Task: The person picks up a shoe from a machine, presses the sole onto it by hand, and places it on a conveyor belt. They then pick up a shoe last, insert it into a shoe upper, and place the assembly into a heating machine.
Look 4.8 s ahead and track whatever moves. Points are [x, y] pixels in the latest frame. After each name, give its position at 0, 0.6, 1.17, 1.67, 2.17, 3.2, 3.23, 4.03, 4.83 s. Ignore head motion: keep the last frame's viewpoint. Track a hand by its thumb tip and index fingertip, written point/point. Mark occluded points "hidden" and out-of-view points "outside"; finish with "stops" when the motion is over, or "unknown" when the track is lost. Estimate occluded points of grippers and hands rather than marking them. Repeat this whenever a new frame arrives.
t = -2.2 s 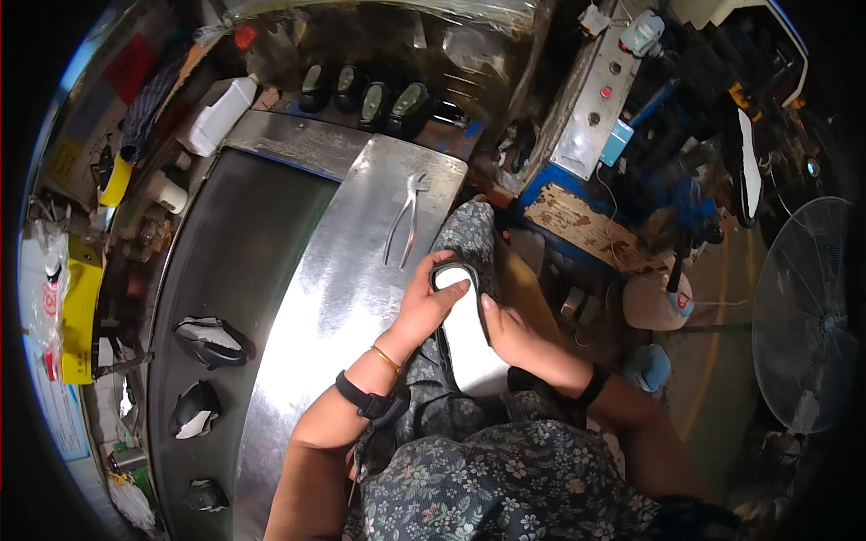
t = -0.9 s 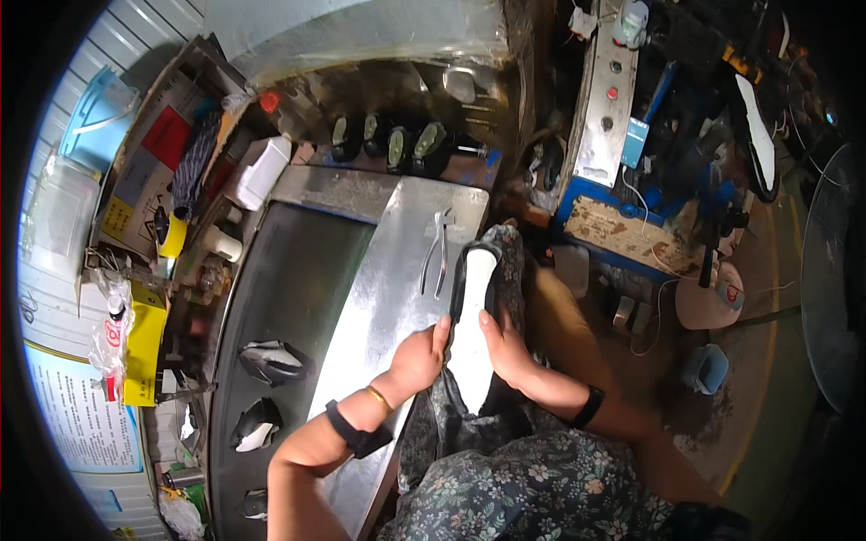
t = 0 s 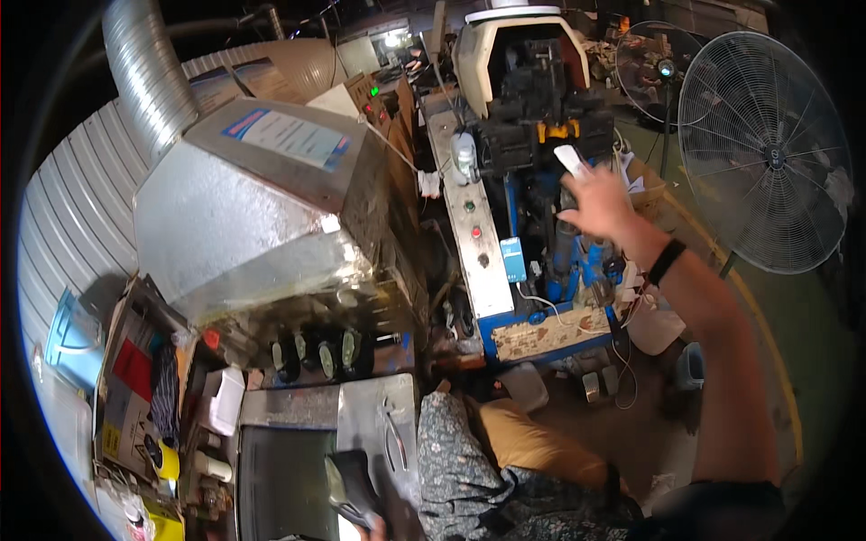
black shoe with white insole on a green last: [352, 490] [362, 496] [362, 496] [363, 494] [446, 416] [577, 175] [577, 175] [565, 141] [558, 176]
black shoe with white insole on a green last: [578, 176] [482, 356] [433, 458] [360, 321] hidden hidden hidden hidden hidden
black shoe with white insole on a green last: [284, 538] [284, 538] [284, 538] [284, 538] [284, 538] [284, 538] [284, 538] hidden [280, 513]
left hand: outside/[385, 528] [428, 438]/[437, 413] [398, 510]/[378, 506] [368, 499]/[329, 487] [414, 470]/[397, 445] [451, 492]/[452, 486] [449, 492]/[450, 487] [452, 490]/[451, 484] [300, 503]/[286, 519]
right hand: [567, 221]/[572, 190] [523, 435]/[538, 347] [490, 429]/[473, 434] [405, 456]/[396, 447] [484, 429]/[462, 384] [577, 217]/[574, 183] [577, 217]/[574, 184] [561, 176]/[556, 147] [540, 419]/[535, 414]

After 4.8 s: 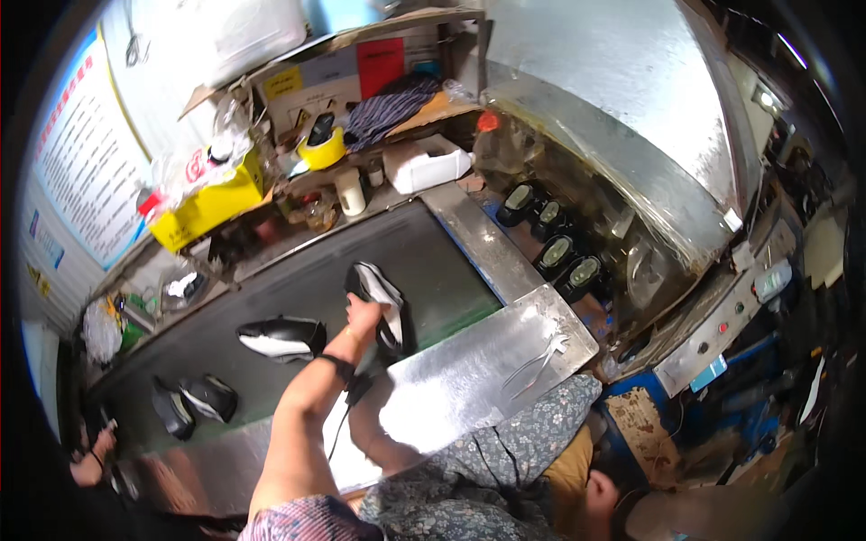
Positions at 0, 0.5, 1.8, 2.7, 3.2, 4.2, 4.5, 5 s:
black shoe with white insole on a green last: [812, 392] [812, 392] [812, 392] [812, 392] [812, 392] [594, 484] [532, 505] [597, 298]
black shoe with white insole on a green last: [377, 303] [537, 473] [547, 468] [529, 450] [517, 409] [464, 385] [464, 385] [474, 371]
left hand: [387, 302]/[354, 294] [546, 453]/[551, 392] [562, 437]/[570, 411] [533, 432]/[518, 421] [497, 447]/[479, 395] [581, 415]/[570, 438] [491, 457]/[494, 434] [459, 401]/[449, 369]
right hand: [594, 481]/[595, 474] [550, 426]/[553, 404] [572, 455]/[553, 453] [541, 448]/[571, 431] [584, 425]/[578, 403] [603, 535]/[632, 463] [560, 500]/[547, 488] [577, 305]/[610, 296]

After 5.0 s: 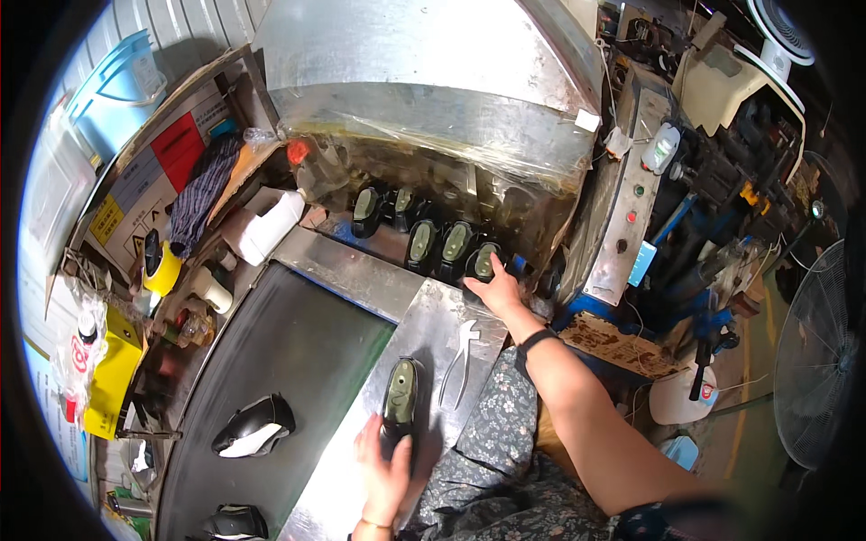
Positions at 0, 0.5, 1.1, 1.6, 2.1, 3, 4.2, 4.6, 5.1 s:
black shoe with white insole on a green last: hidden hidden hidden hidden hidden [495, 202] [513, 456] [510, 447] [511, 443]
black shoe with white insole on a green last: [401, 408] [448, 407] [760, 284] [759, 249] [762, 252] hidden [768, 268] stops
left hand: [405, 442]/[376, 420] [431, 409]/[408, 389] [492, 478]/[496, 462] [497, 470]/[497, 453] [499, 477]/[503, 455] [427, 377]/[425, 359] [534, 437]/[508, 393] [524, 421]/[503, 382] [518, 407]/[511, 381]
right hand: [467, 283]/[497, 254] [464, 465]/[473, 399] [745, 337]/[770, 297] [746, 287]/[755, 252] [739, 277]/[755, 251] [493, 220]/[504, 211] [528, 424]/[528, 374] [513, 405]/[508, 376] [529, 385]/[507, 382]

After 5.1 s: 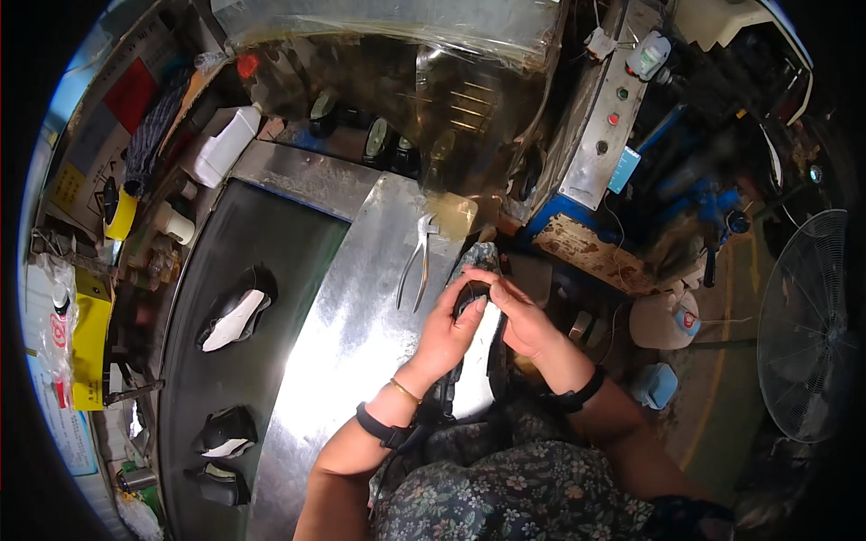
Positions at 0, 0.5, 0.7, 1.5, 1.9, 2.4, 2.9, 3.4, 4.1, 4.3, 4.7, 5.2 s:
black shoe with white insole on a green last: [475, 352] [475, 351] [482, 351] [536, 403] [516, 364] [487, 365] [478, 350] [397, 379] [405, 375] stops
metal lasting pliers: [417, 260] [417, 260] [417, 260] [417, 260] [417, 260] [417, 260] [417, 260] [426, 239] [393, 215] [384, 228] [408, 309] [410, 289]
left hand: [482, 309]/[474, 280] [481, 304]/[479, 278] [498, 325]/[481, 268] [534, 426]/[513, 390] [513, 354]/[498, 332] [482, 343]/[472, 319] [492, 400]/[443, 342] [406, 406]/[367, 369] [419, 403]/[374, 368] [418, 405]/[376, 370] stops
right hand: [493, 284]/[467, 279] [496, 286]/[470, 278] [516, 282]/[484, 275] [536, 424]/[559, 397] [555, 311]/[535, 314] [508, 348]/[503, 300] [494, 301]/[491, 281] [399, 265]/[418, 243] [399, 240]/[403, 254] [381, 299]/[388, 298] [417, 332]/[435, 342] [407, 320]/[426, 332]

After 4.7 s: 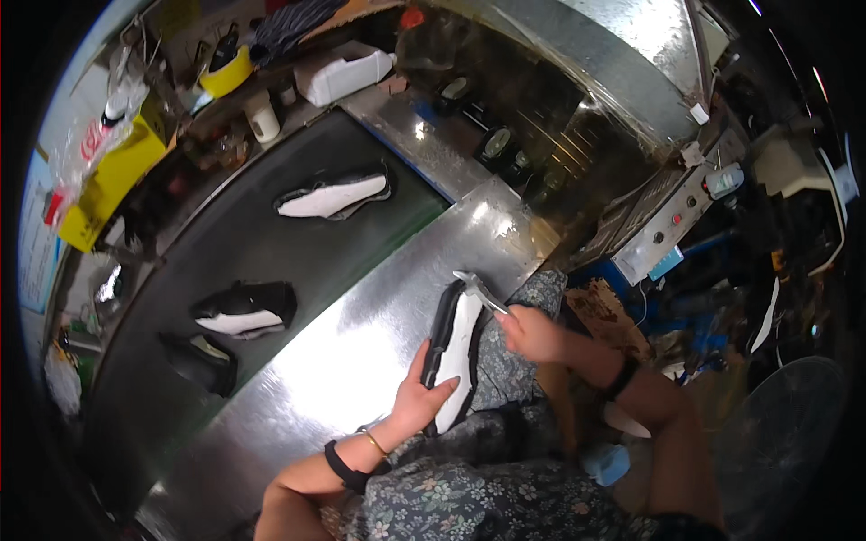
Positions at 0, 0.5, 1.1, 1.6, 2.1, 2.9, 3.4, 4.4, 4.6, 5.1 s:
black shoe with white insole on a green last: [453, 356] [452, 354] [442, 353] [491, 347] [599, 238] hidden hidden hidden hidden hidden
black shoe with white insole on a green last: [762, 315] [762, 315] [762, 315] [762, 315] [762, 315] [762, 315] [762, 315] [615, 321] [566, 353] [559, 388]
metal lasting pliers: [484, 296] [491, 281] [463, 306] [482, 256] stops
left hand: [456, 381]/[426, 341] [450, 385]/[421, 343] [442, 383]/[418, 344] [453, 404]/[462, 366] [467, 270]/[470, 232] [443, 278]/[442, 255] [432, 266]/[435, 244] [605, 279]/[616, 287] [580, 327]/[570, 324] [579, 367]/[574, 369]
right hand: [502, 316]/[509, 331] [500, 302]/[503, 320] [477, 332]/[478, 350] [540, 267]/[505, 275] [650, 249]/[621, 237] [553, 183]/[559, 174] [739, 309]/[748, 297] [630, 388]/[669, 368] [630, 388]/[626, 335] [588, 414]/[595, 378]

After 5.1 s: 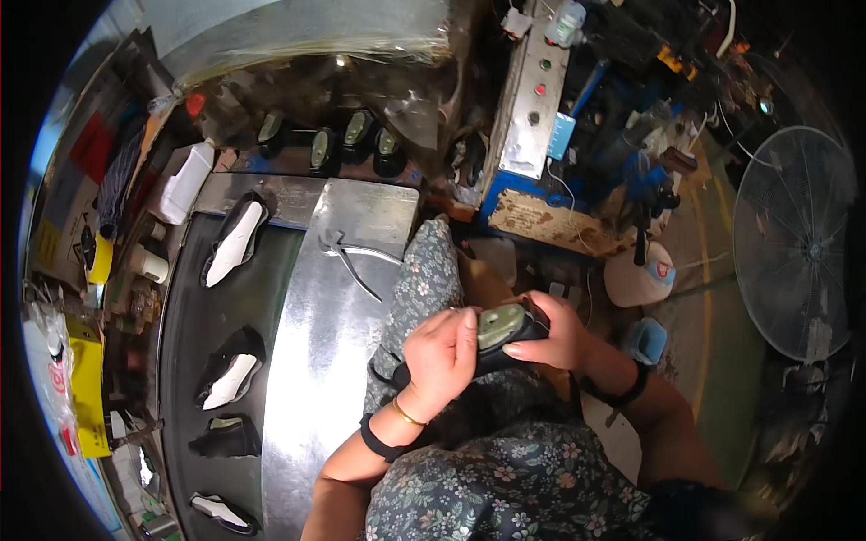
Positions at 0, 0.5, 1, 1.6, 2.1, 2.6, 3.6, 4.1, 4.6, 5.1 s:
black shoe with white insole on a green last: [490, 335] [477, 281] [472, 98] [448, 83] [384, 63] hidden hidden hidden hidden hidden
black shoe with white insole on a green last: [234, 239] [234, 239] [234, 239] [234, 239] [234, 239] [234, 239] [498, 386] [503, 413] [488, 416] [458, 330]
left hand: [468, 316]/[474, 318] [332, 307]/[322, 295] [324, 311]/[315, 292] [327, 322]/[319, 304] [330, 321]/[322, 303] [283, 282]/[267, 255] [502, 408]/[489, 344] [500, 458]/[451, 339] [468, 456]/[424, 349] [447, 300]/[431, 259]
right hand: [514, 356]/[506, 312] [542, 276]/[502, 284] [471, 88]/[467, 88] [425, 69]/[428, 71] [364, 90]/[374, 67] [451, 196]/[443, 191] [523, 401]/[510, 380] [549, 431]/[535, 424] [540, 435]/[523, 432] [457, 326]/[451, 292]

